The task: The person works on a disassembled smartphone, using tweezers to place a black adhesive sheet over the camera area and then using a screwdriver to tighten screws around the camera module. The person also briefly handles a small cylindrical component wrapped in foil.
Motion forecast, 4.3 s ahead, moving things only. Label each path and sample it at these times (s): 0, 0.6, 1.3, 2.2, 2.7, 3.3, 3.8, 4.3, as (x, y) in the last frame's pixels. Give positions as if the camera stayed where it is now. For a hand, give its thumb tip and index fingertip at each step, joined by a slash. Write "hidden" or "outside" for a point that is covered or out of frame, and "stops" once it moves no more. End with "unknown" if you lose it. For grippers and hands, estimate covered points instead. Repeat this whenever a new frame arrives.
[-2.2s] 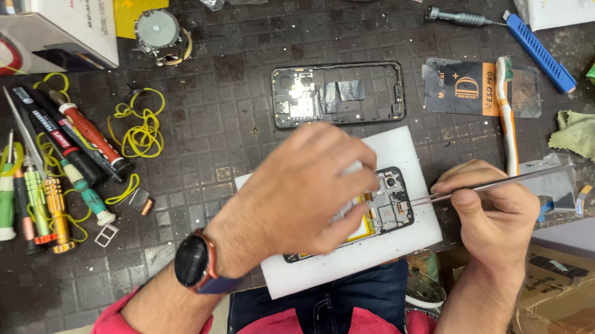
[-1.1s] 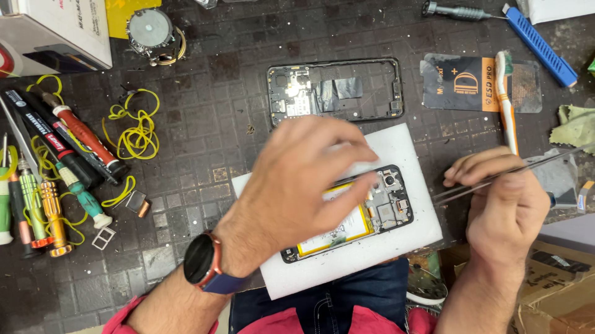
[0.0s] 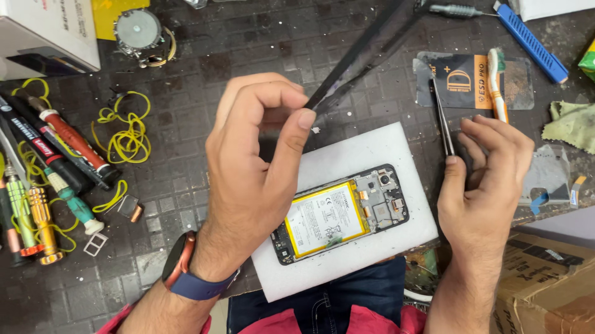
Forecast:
black plastic phone frame: (363, 54) (383, 108) (362, 315) (405, 233) (411, 223) (364, 219) (347, 219) (342, 218)
left hand: (304, 116)/(296, 105) (302, 118)/(319, 106) (368, 276)/(382, 228) (364, 203)/(373, 176) (364, 214)/(378, 198) (340, 200)/(346, 193) (323, 198)/(323, 195) (316, 197)/(321, 191)
right hand: (457, 155)/(472, 123) (450, 162)/(479, 141) (520, 333)/(420, 272) (424, 280)/(431, 244) (413, 263)/(420, 242) (395, 250)/(444, 194) (378, 247)/(420, 191) (380, 240)/(413, 188)

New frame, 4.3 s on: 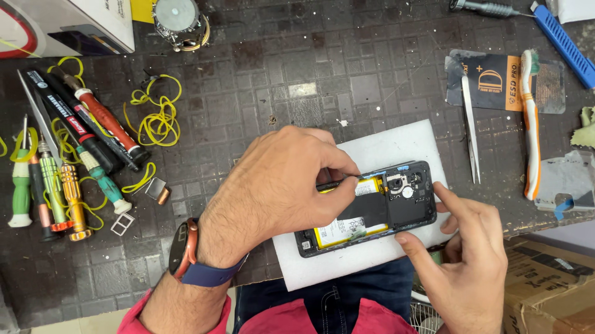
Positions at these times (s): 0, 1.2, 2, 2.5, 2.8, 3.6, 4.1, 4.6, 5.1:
black plastic phone frame: (366, 210) (364, 207) (369, 204) (370, 202) (369, 201) (369, 202) (369, 200) (374, 200) (376, 205)
metal tweezers: (470, 126) (470, 126) (470, 126) (465, 116) (483, 116) (465, 167) (457, 184) (477, 186) (421, 205)
left hand: (344, 186)/(347, 181) (344, 180)/(344, 173) (376, 248)/(352, 169) (382, 242)/(361, 172) (381, 240)/(357, 170) (378, 244)/(355, 177) (378, 242)/(354, 177) (379, 241)/(364, 171) (380, 236)/(370, 169)
right hand: (401, 234)/(439, 184) (402, 232)/(433, 188) (411, 226)/(438, 185) (464, 150)/(480, 134) (492, 156)/(496, 146) (446, 174)/(480, 170) (431, 188)/(470, 185) (445, 186)/(461, 182) (409, 202)/(430, 210)

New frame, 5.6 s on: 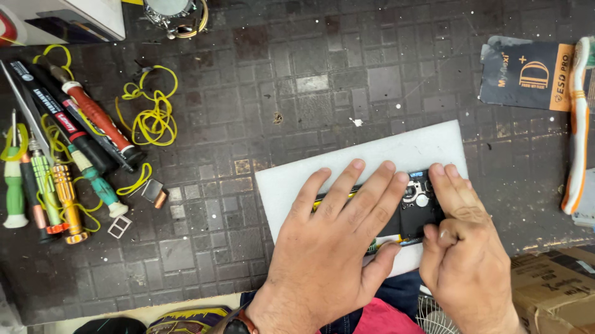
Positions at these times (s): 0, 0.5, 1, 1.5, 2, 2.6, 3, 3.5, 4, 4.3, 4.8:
black plastic phone frame: (394, 215) (400, 224) (395, 216) (393, 218) (394, 227) (390, 229) (394, 214) (392, 218) (397, 220) (399, 222) (387, 225)
metal tweezers: (448, 238) (482, 236) (433, 214) (500, 228) (581, 249) (565, 240) (564, 231) (545, 206) (557, 165) (549, 167) (546, 177)
left hand: (395, 248)/(398, 174) (400, 254)/(400, 186) (403, 251)/(407, 173) (407, 264)/(403, 177) (412, 259)/(395, 184) (423, 264)/(376, 187) (410, 249)/(385, 174) (412, 255)/(384, 177) (417, 264)/(378, 177) (413, 268)/(375, 190) (397, 255)/(395, 180)
right hand: (431, 213)/(445, 223) (442, 216)/(464, 235) (426, 214)/(439, 209) (440, 216)/(473, 228) (522, 248)/(521, 233) (519, 243)/(518, 227) (532, 242)/(513, 230) (509, 203)/(514, 196) (510, 170)/(501, 167) (509, 169)/(498, 167) (494, 178)/(495, 174)

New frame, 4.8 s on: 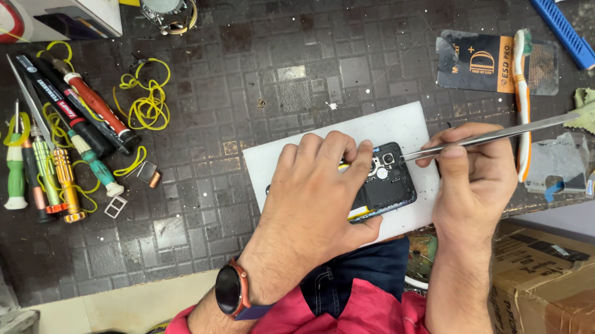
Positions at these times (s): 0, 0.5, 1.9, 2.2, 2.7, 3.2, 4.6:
open smartphone with yellow-edged battery: (359, 190) (358, 187) (350, 193) (378, 205) (372, 188) (360, 192) (382, 256)
black plastic phone frame: (362, 190) (360, 187) (353, 192) (399, 205) (386, 187) (362, 191) (384, 246)
metal tweezers: (493, 136) (493, 155) (442, 128) stops
left hand: (372, 218)/(366, 148) (383, 222)/(360, 143) (370, 232)/(386, 194) (392, 234)/(396, 206) (387, 212)/(397, 186) (334, 199)/(329, 170) (371, 303)/(325, 251)
right hand: (452, 143)/(455, 141) (484, 173)/(485, 158) (406, 196)/(416, 191) (426, 202)/(446, 200) (428, 187)/(431, 177) (421, 195)/(429, 179) (417, 236)/(426, 246)

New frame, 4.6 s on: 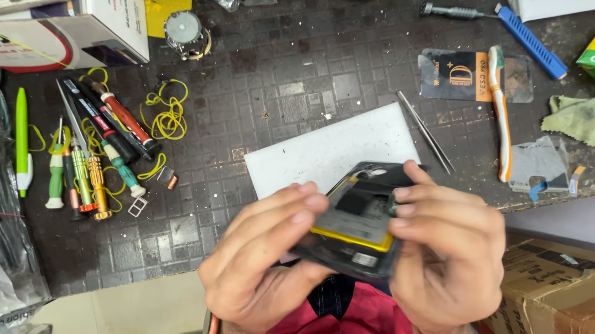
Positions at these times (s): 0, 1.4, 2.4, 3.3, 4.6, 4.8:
open smartphone with yellow-edged battery: (358, 221) (375, 200) (367, 187) (333, 198) (373, 179) (395, 151)
black plastic phone frame: (360, 213) (381, 204) (372, 191) (333, 197) (371, 179) (392, 150)
left hand: (348, 258)/(306, 208) (361, 219)/(360, 197) (363, 207)/(364, 184) (298, 216)/(301, 209) (288, 201)/(277, 188) (276, 193)/(264, 182)
right hand: (394, 212)/(398, 215) (414, 198)/(435, 183) (387, 188)/(396, 187) (342, 202)/(343, 192) (386, 195)/(389, 202) (400, 164)/(404, 176)

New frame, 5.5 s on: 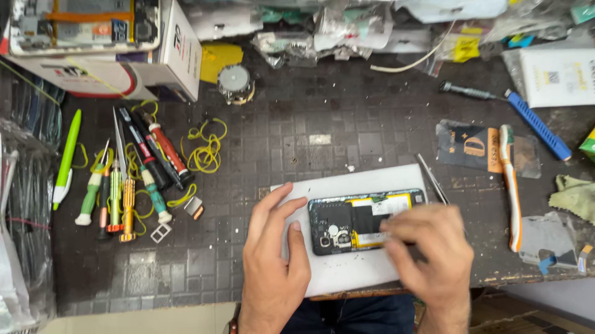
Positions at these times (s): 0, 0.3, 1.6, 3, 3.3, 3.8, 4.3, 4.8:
open smartphone with yellow-edged battery: (366, 223) (366, 225) (366, 239) (363, 237) (361, 238) (361, 239) (361, 240) (358, 236)
black plastic phone frame: (363, 223) (364, 225) (364, 238) (361, 236) (360, 237) stops
round metal speaker magnet: (235, 83) (235, 83) (235, 83) (235, 83) (235, 83) (268, 94) (326, 137) (337, 149)
left hand: (291, 229)/(301, 204) (290, 226)/(299, 195) (291, 226)/(306, 210) (301, 217)/(275, 189) (261, 98)/(216, 51) (280, 110)/(260, 71) (334, 154)/(324, 117) (337, 165)/(339, 128)
right hand: (379, 237)/(387, 226) (393, 211)/(394, 185) (381, 219)/(392, 206) (385, 213)/(391, 203) (385, 215)/(391, 203) (385, 215)/(392, 203) (385, 215)/(391, 203) (384, 214)/(397, 197)

